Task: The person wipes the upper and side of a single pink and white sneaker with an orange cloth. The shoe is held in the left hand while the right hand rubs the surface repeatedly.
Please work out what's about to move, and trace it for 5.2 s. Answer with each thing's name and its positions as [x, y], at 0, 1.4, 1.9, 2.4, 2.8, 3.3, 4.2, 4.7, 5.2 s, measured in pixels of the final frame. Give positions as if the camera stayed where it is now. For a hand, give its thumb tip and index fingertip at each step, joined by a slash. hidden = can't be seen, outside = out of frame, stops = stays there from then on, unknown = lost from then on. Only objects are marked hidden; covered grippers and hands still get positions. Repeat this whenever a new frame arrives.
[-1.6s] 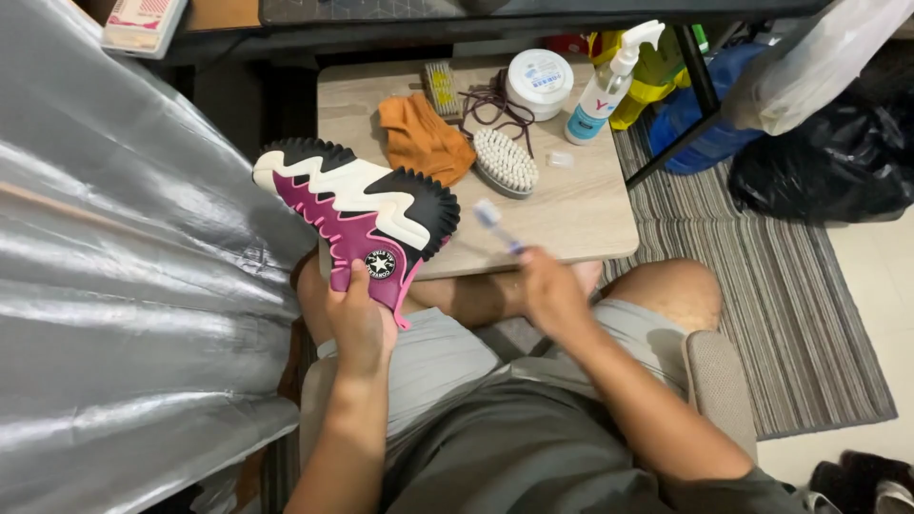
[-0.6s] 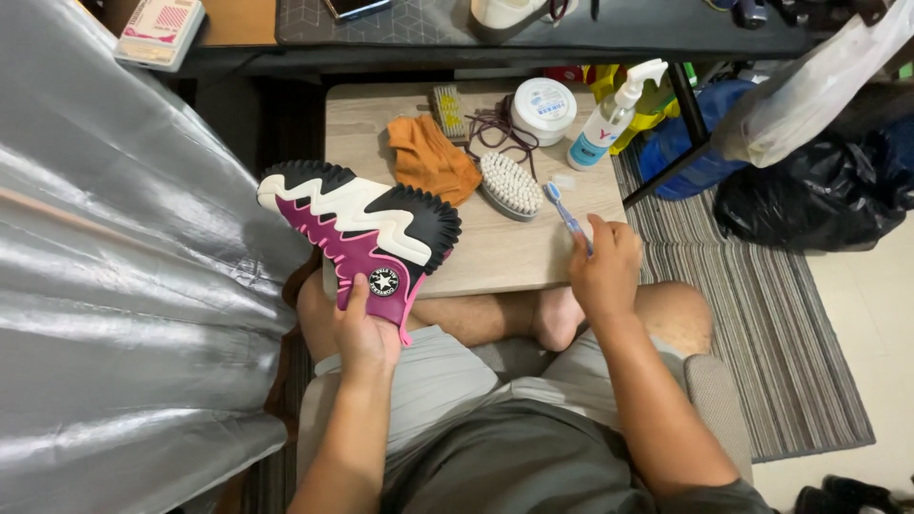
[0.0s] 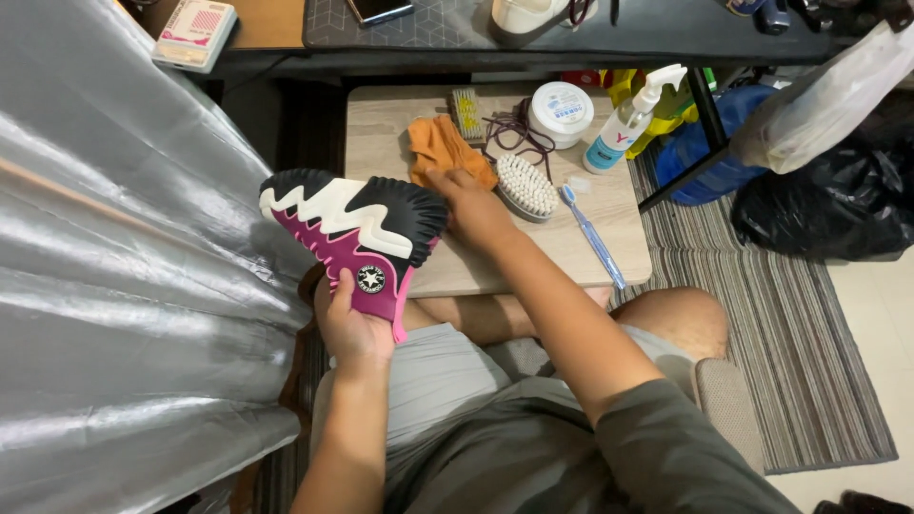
orange cloth: [448, 154] [415, 243] [402, 259] [394, 255] [424, 277] [428, 264] [425, 271] [417, 266] [433, 266]
left hand: [334, 258]/[337, 249] [384, 262]/[378, 248] [372, 261]/[375, 252] [375, 262]/[379, 258] [368, 260]/[374, 255] [371, 258]/[379, 248] [371, 256]/[377, 248] [373, 254]/[381, 244] [379, 259]/[387, 248]
right hand: [439, 205]/[426, 169] [412, 264]/[420, 244] [415, 277]/[409, 259] [411, 274]/[403, 254] [437, 294]/[428, 276] [439, 280]/[431, 263] [439, 290]/[430, 279] [432, 283]/[423, 264] [448, 282]/[436, 262]

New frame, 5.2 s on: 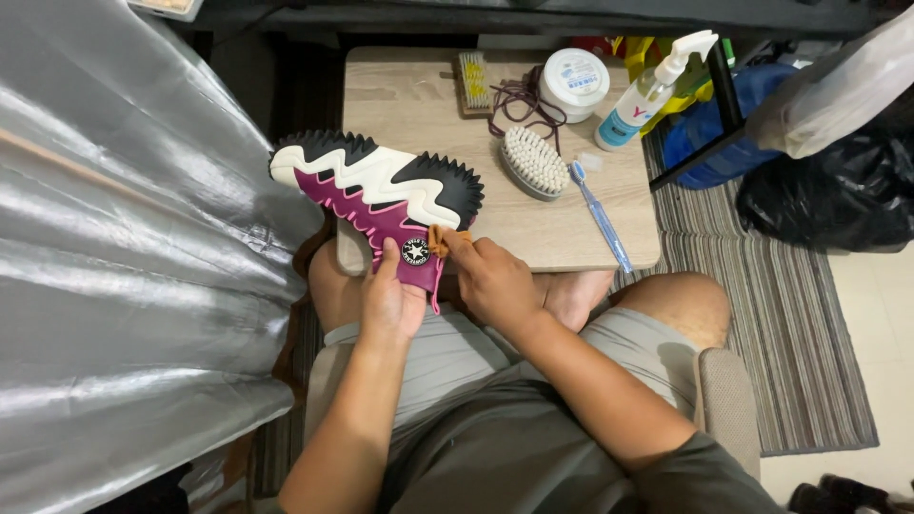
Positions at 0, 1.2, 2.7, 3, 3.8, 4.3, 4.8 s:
pink and white sneaker: [380, 200] [396, 207] stops
orange cloth: [447, 240] [451, 250] [471, 254] [467, 262] [469, 262] [479, 253] [469, 272]
right hand: [461, 258]/[449, 236] [455, 277]/[445, 262] [472, 277]/[461, 252] [465, 292]/[454, 261] [461, 299]/[453, 256] [476, 290]/[468, 258] [462, 311]/[449, 272]

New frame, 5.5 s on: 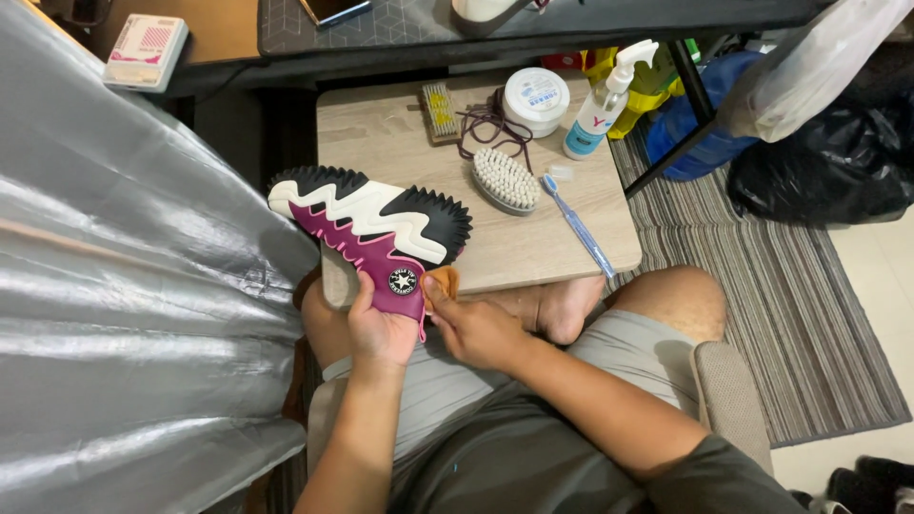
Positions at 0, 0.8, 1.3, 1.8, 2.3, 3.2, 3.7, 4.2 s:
orange cloth: [443, 284] [437, 294] [448, 250] [446, 289] [408, 314] [418, 297] [412, 309] [417, 310]
left hand: [360, 265]/[380, 249] [352, 262]/[372, 247] [355, 260]/[378, 245] [351, 259]/[375, 246] [353, 266]/[378, 250] [341, 255]/[374, 243] stops
right hand: [437, 322]/[423, 282] [433, 328]/[417, 302] [448, 287]/[439, 254] [456, 298]/[445, 282] [428, 340]/[405, 331] [436, 328]/[403, 303] [432, 335]/[395, 316] [439, 330]/[398, 305]

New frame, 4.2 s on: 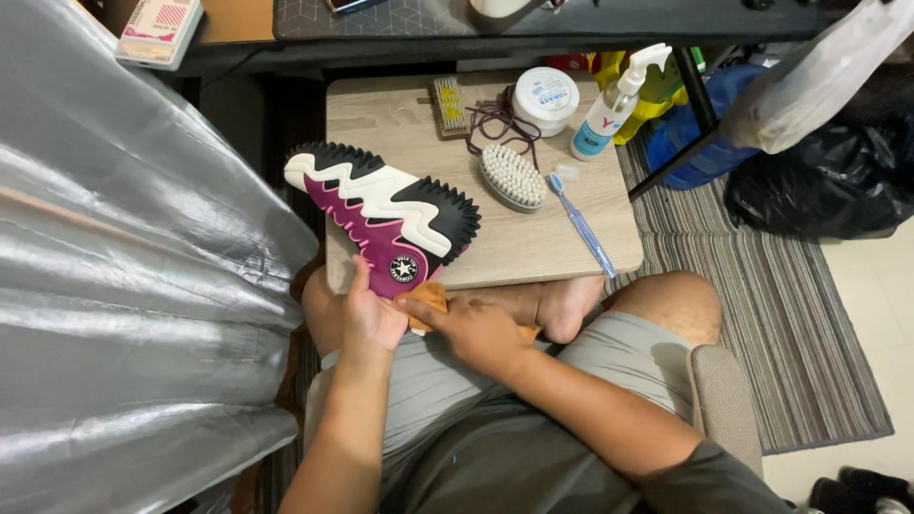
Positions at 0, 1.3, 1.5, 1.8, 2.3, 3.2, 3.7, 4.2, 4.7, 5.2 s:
pink and white sneaker: [384, 216] [392, 213] [393, 214] [395, 217] [404, 216] [402, 261] [407, 252] [410, 256] [416, 256] [403, 270]
orange cloth: [424, 304] [409, 296] [416, 299] [429, 312] [403, 280] [443, 203] [461, 170] [432, 186] [477, 193] [446, 248]
left hand: [349, 247]/[386, 237] [374, 254]/[410, 263] [377, 250]/[397, 250] [380, 249]/[395, 245] [349, 280]/[408, 256] [432, 238]/[419, 190] [426, 215]/[427, 204] [413, 221]/[416, 210] [427, 214]/[420, 208] [397, 205]/[428, 270]
right hand: [445, 325]/[406, 298] [424, 321]/[389, 302] [427, 326]/[401, 304] [441, 337]/[418, 313] [407, 307]/[404, 283] [445, 225]/[443, 228] [473, 179]/[481, 217] [437, 214]/[438, 210] [463, 210]/[473, 205] [434, 286]/[440, 276]

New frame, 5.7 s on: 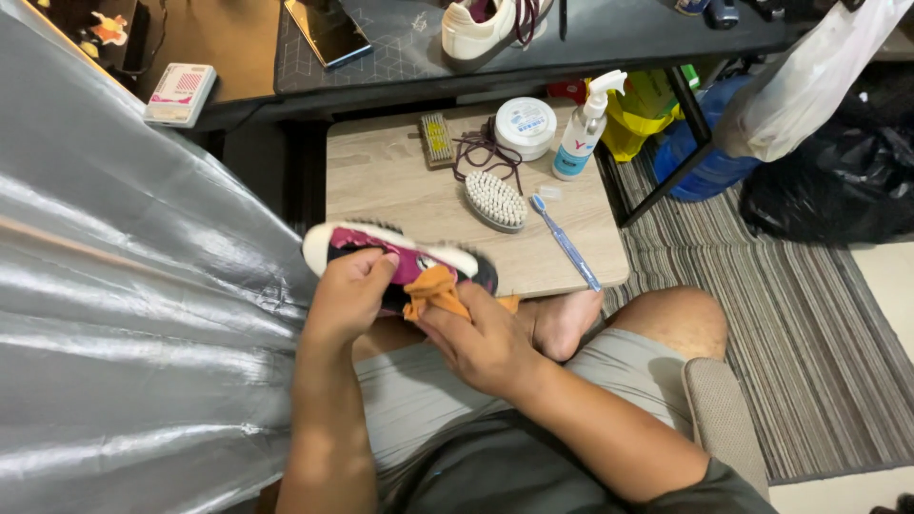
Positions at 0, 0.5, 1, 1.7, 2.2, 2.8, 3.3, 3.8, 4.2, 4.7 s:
pink and white sneaker: [400, 264] [386, 249] [377, 237] [376, 238] [382, 236] [383, 238] [386, 247] [390, 253] stops
orange cloth: [436, 291] [456, 265] [435, 278] [422, 300] [409, 342] [427, 301] [419, 279] [421, 283] [443, 296] [421, 282]
left hand: [392, 261]/[391, 287] [405, 289]/[396, 308] [376, 245]/[403, 241] [375, 272]/[382, 260] [375, 280]/[386, 266] [375, 277]/[382, 262] [381, 286]/[386, 269] [391, 295]/[393, 281] [388, 293]/[389, 277] [393, 298]/[396, 283]
right hand: [426, 322]/[424, 316] [450, 281]/[457, 242] [422, 304]/[431, 259] [422, 313]/[423, 308] [406, 352]/[401, 355] [421, 328]/[416, 290] [414, 298]/[405, 270] [418, 298]/[416, 278] [439, 313]/[432, 286] [415, 295]/[406, 273]

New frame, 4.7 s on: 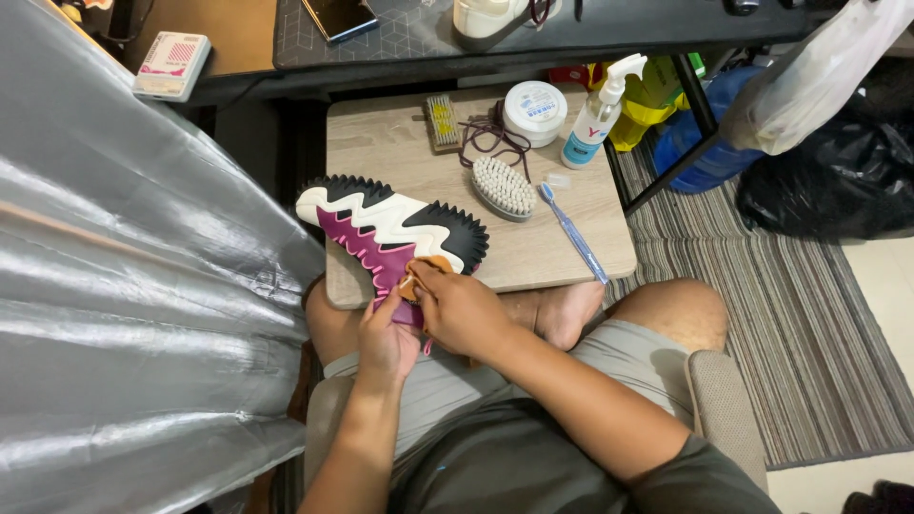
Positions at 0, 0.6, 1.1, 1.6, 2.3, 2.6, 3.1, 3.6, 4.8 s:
orange cloth: [426, 274] [445, 290] [446, 301] [441, 302] [403, 280] [414, 291] [394, 279] stops
left hand: [394, 289]/[398, 274] [391, 283]/[391, 266] [387, 281]/[389, 262] [396, 287]/[386, 262] [392, 280]/[407, 275] [396, 282]/[406, 280] [399, 287]/[409, 294] [399, 294]/[400, 286] [397, 296]/[397, 276]
right hand: [419, 288]/[409, 265] [454, 308]/[438, 283] [442, 323]/[431, 287] [442, 325]/[431, 287] [408, 317]/[411, 310] [418, 326]/[409, 296] [410, 309]/[401, 276] [410, 306]/[404, 293] [408, 304]/[400, 282]

